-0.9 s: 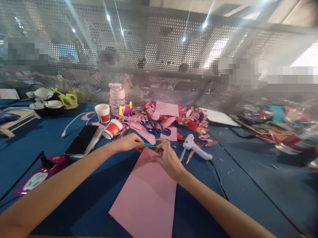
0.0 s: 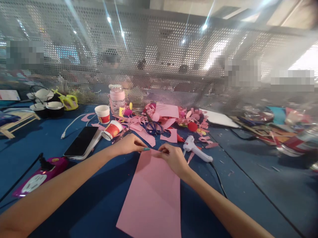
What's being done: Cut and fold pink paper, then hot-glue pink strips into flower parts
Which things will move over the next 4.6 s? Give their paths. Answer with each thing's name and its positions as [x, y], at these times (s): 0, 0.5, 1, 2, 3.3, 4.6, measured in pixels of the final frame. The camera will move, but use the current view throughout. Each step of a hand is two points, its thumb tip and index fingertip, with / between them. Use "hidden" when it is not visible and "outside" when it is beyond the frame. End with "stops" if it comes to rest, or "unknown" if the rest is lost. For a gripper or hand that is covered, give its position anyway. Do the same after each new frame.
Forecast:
pink paper sheet: [153, 194] [155, 195] [153, 195] [151, 196] [151, 196] [167, 188]
left hand: [149, 150]/[146, 151] [148, 152]/[143, 153] [147, 150]/[141, 153] [146, 153]/[142, 154] [147, 154]/[145, 153] [159, 149]/[155, 147]
right hand: [156, 151]/[159, 153] [154, 152]/[159, 156] [155, 153]/[158, 156] [155, 154]/[157, 156] [154, 155]/[157, 157] [160, 134]/[165, 139]

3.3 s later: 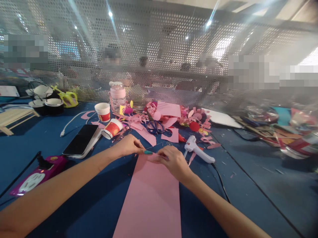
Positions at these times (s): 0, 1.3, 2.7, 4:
pink paper sheet: [152, 198] [168, 189] [175, 190] [175, 188]
left hand: [147, 154]/[145, 153] [159, 150]/[155, 147] [159, 151]/[158, 144] [161, 154]/[157, 146]
right hand: [155, 155]/[158, 157] [161, 134]/[166, 139] [156, 139]/[155, 141] [158, 135]/[162, 136]

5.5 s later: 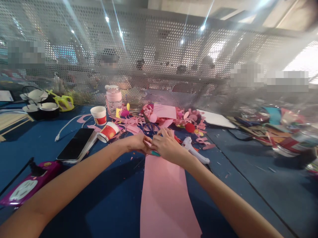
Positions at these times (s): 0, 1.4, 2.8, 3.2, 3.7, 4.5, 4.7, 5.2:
pink paper sheet: [165, 196] [170, 196] [135, 189] [134, 191] stops
left hand: [155, 156]/[156, 148] [155, 158]/[154, 150] [133, 158]/[138, 139] [139, 162]/[141, 139] [140, 162]/[142, 139] stops
right hand: [153, 146]/[153, 147] [151, 146]/[157, 152] [139, 161]/[143, 142] [139, 160]/[144, 140] [139, 160]/[146, 139] [141, 160]/[145, 138] [141, 160]/[148, 137] [141, 160]/[148, 136]

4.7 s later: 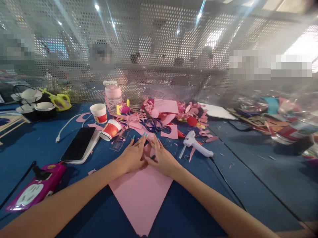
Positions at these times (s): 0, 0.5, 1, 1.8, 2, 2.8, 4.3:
left hand: [147, 159]/[147, 136] [144, 158]/[148, 137] [142, 160]/[149, 140] [142, 161]/[152, 139] [142, 161]/[152, 140] stops
right hand: [147, 157]/[152, 133] [147, 157]/[153, 132] [148, 158]/[153, 134] [149, 160]/[151, 136] [149, 161]/[151, 136] [150, 160]/[152, 140] [152, 169]/[153, 145]

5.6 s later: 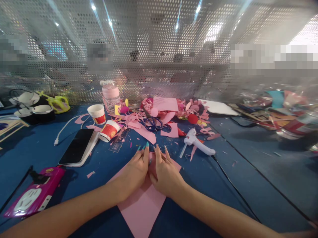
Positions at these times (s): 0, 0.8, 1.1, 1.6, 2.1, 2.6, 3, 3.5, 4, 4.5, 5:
white hot glue gun: [196, 141] [196, 141] [196, 141] [196, 141] [196, 141] [196, 141] [196, 141] [197, 142] [205, 134] [183, 173] [173, 173]
left hand: [141, 166]/[152, 147] [139, 166]/[151, 146] [138, 167]/[152, 146] [140, 167]/[153, 149] [144, 170]/[152, 155] [147, 175]/[151, 154] [149, 177]/[151, 150] [151, 175]/[152, 151] [150, 175]/[151, 151] [151, 176]/[151, 152] [150, 178]/[150, 154]
right hand: [152, 172]/[154, 147] [154, 174]/[157, 149] [154, 174]/[157, 150] [163, 162]/[174, 140] [160, 172]/[157, 148] [161, 176]/[157, 153] [159, 175]/[156, 152] [197, 146]/[202, 133] [200, 138]/[196, 134] [186, 176]/[182, 172] [178, 176]/[176, 172]

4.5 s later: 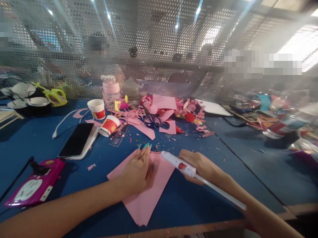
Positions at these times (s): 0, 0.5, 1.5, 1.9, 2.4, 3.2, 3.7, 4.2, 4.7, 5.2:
white hot glue gun: [181, 165] [172, 166] [182, 167] [172, 166] [184, 169] [181, 170] [175, 169] [169, 167] stops
left hand: [151, 168]/[151, 146] [149, 170]/[151, 148] [150, 168]/[150, 146] [148, 170]/[151, 147] [150, 167]/[151, 146] [150, 167]/[150, 148] [149, 168]/[153, 145] [145, 167]/[153, 143] [145, 168]/[152, 143] [148, 169]/[153, 143]
right hand: [183, 169]/[180, 165] [176, 168]/[174, 165] [186, 170]/[187, 168] [176, 169]/[174, 164] [189, 172]/[187, 169] [187, 174]/[185, 170] [180, 172]/[177, 166] [175, 170]/[171, 164] stops

